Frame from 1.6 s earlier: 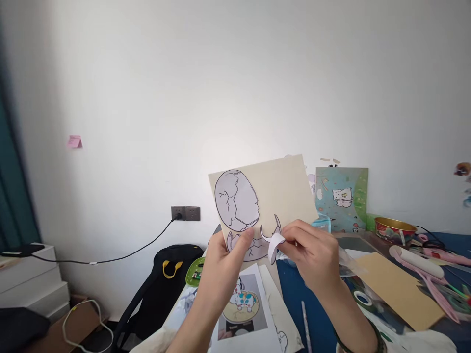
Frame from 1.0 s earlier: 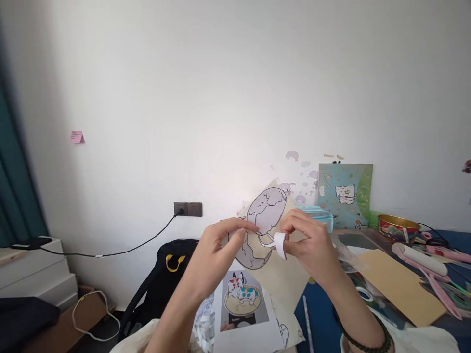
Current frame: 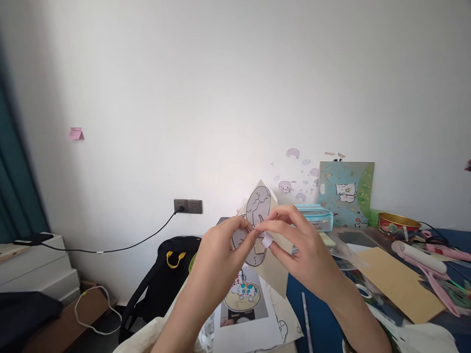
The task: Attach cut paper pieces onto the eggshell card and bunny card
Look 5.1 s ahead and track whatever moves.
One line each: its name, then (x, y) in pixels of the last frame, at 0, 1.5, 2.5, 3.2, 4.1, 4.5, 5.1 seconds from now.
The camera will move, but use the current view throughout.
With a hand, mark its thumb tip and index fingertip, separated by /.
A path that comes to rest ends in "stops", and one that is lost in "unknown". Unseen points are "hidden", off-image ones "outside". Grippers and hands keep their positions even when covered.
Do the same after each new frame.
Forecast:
cream card with eggshell cutouts: (266, 255) (273, 263) (263, 254) (263, 251) (260, 252) stops
curved paper cutout strip: (266, 238) (269, 245) (288, 241) (270, 238) (274, 235) (270, 239) (269, 234)
left hand: (259, 228)/(253, 240) (261, 250)/(261, 244) (247, 210)/(212, 182) (255, 219)/(248, 195) (255, 217)/(248, 200) (254, 215)/(247, 204) (249, 211)/(242, 202)
right hand: (275, 239)/(258, 232) (278, 242)/(283, 251) (265, 239)/(279, 241) (258, 232)/(271, 235) (260, 229)/(272, 234) (256, 233)/(270, 236) (255, 229)/(264, 236)

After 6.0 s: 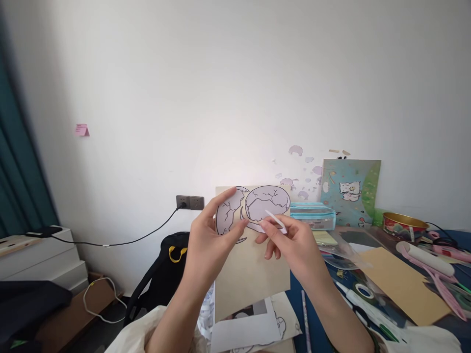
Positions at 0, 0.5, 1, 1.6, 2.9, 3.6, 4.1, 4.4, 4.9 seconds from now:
cream card with eggshell cutouts: (252, 247) (251, 249) (251, 249) (257, 243) (258, 221) (261, 227) (261, 228) (262, 231) (255, 280)
curved paper cutout strip: (266, 225) (261, 225) (261, 225) (261, 217) (263, 224) (259, 224) (259, 224) (263, 221) (293, 282)
left hand: (249, 217)/(237, 191) (245, 214)/(230, 188) (245, 214)/(232, 189) (245, 210)/(229, 187) (232, 211)/(221, 194) (239, 211)/(221, 195) (239, 209)/(223, 193) (240, 209)/(226, 192) (255, 222)/(265, 214)
right hand: (260, 219)/(257, 228) (274, 215)/(279, 226) (278, 211)/(280, 224) (276, 212)/(281, 210) (261, 218)/(264, 232) (262, 215)/(278, 248) (264, 214)/(280, 247) (269, 211)/(284, 241) (272, 251)/(308, 265)

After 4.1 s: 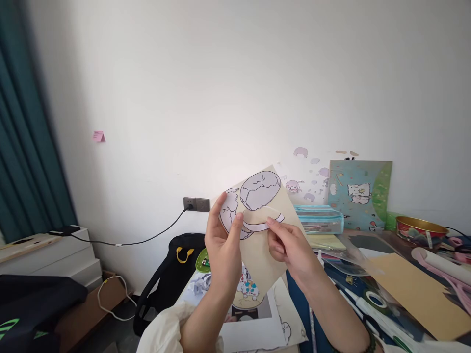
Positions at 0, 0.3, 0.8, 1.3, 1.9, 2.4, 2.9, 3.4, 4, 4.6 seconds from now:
cream card with eggshell cutouts: (263, 229) (264, 233) (257, 282) (262, 271) (261, 229) (261, 215) (260, 217) (266, 229) (268, 233) (267, 237)
curved paper cutout strip: (261, 226) (266, 223) (295, 285) (283, 268) (262, 242) (305, 186) (312, 199) (268, 222) (270, 226) (272, 224)
left hand: (241, 210)/(226, 194) (243, 210)/(229, 194) (258, 224)/(268, 216) (265, 231)/(260, 204) (240, 205)/(232, 186) (233, 204)/(225, 185) (242, 209)/(247, 201) (262, 223)/(257, 204) (259, 220)/(257, 203) (257, 217)/(257, 202)
right hand: (266, 215)/(283, 249) (271, 213)/(287, 243) (274, 253)/(312, 269) (270, 240)/(302, 263) (265, 224)/(290, 253) (286, 210)/(306, 185) (313, 200)/(318, 231) (277, 218)/(298, 247) (282, 210)/(298, 243) (286, 207)/(287, 239)

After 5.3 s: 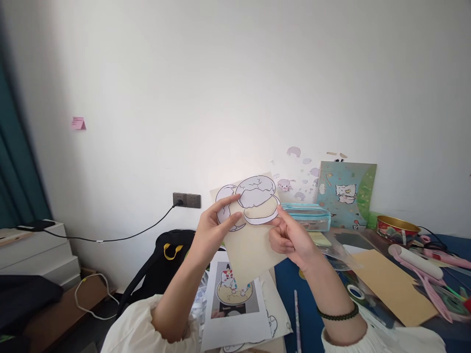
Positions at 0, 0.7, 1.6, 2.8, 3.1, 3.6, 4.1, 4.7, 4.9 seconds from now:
cream card with eggshell cutouts: (252, 229) (254, 223) (264, 200) (228, 173) (247, 185) (254, 199) (262, 211) (259, 221) (258, 221)
curved paper cutout strip: (263, 219) (300, 187) (306, 187) (283, 205) (278, 207) (297, 216) (278, 254) (261, 238) (262, 237)
left hand: (244, 209)/(242, 196) (236, 209)/(233, 191) (249, 219)/(256, 211) (247, 214)/(235, 186) (253, 218)/(249, 195) (234, 210)/(241, 203) (244, 213)/(252, 209) (242, 210)/(247, 201) (240, 208)/(244, 200)
right hand: (276, 206)/(273, 232) (290, 205)/(293, 197) (292, 201)/(301, 191) (280, 203)/(274, 203) (279, 203)/(268, 205) (289, 203)/(283, 212) (275, 227)/(289, 268) (258, 215)/(261, 255) (260, 214)/(261, 253)

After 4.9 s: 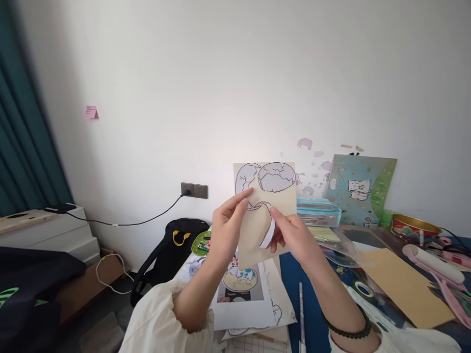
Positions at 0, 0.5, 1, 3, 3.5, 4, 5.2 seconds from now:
cream card with eggshell cutouts: (266, 212) (256, 198) (244, 188) hidden hidden hidden (256, 194)
curved paper cutout strip: (269, 228) (265, 206) (253, 216) (237, 212) (233, 211) hidden (235, 216)
left hand: (247, 198)/(252, 191) (239, 197)/(234, 178) (219, 198)/(216, 174) unknown
right hand: (268, 205)/(267, 245) (271, 202)/(258, 221) (261, 217)/(234, 209) (254, 222)/(227, 213) (244, 230)/(227, 214) (232, 238)/(235, 212) (265, 216)/(248, 221)

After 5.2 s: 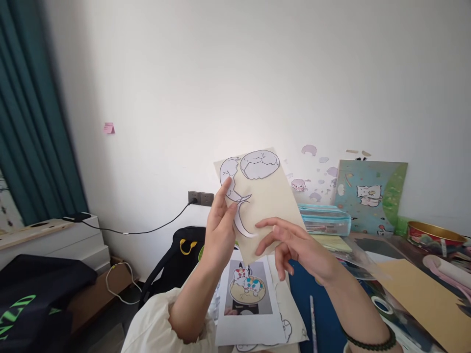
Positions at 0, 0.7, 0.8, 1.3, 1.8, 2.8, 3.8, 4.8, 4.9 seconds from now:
cream card with eggshell cutouts: (261, 202) (273, 211) (272, 211) (268, 212) (268, 216) (273, 224) (288, 240) (279, 223) (278, 222)
curved paper cutout strip: (240, 224) (265, 230) (265, 240) (287, 242) (314, 239) (313, 243) (322, 240) (312, 233) (312, 234)
left hand: (236, 201)/(231, 178) (256, 214)/(257, 189) (255, 214)/(256, 188) (247, 206)/(243, 182) (246, 206)/(249, 193) (255, 210)/(254, 206) (258, 211)/(243, 180) (268, 217)/(274, 212) (268, 216)/(272, 211)
right hand: (270, 223)/(253, 229) (254, 225)/(261, 240) (255, 225)/(260, 239) (276, 220)/(279, 230) (301, 220)/(305, 230) (300, 228)/(305, 241) (311, 228)/(315, 238) (304, 220)/(304, 227) (302, 220)/(303, 227)

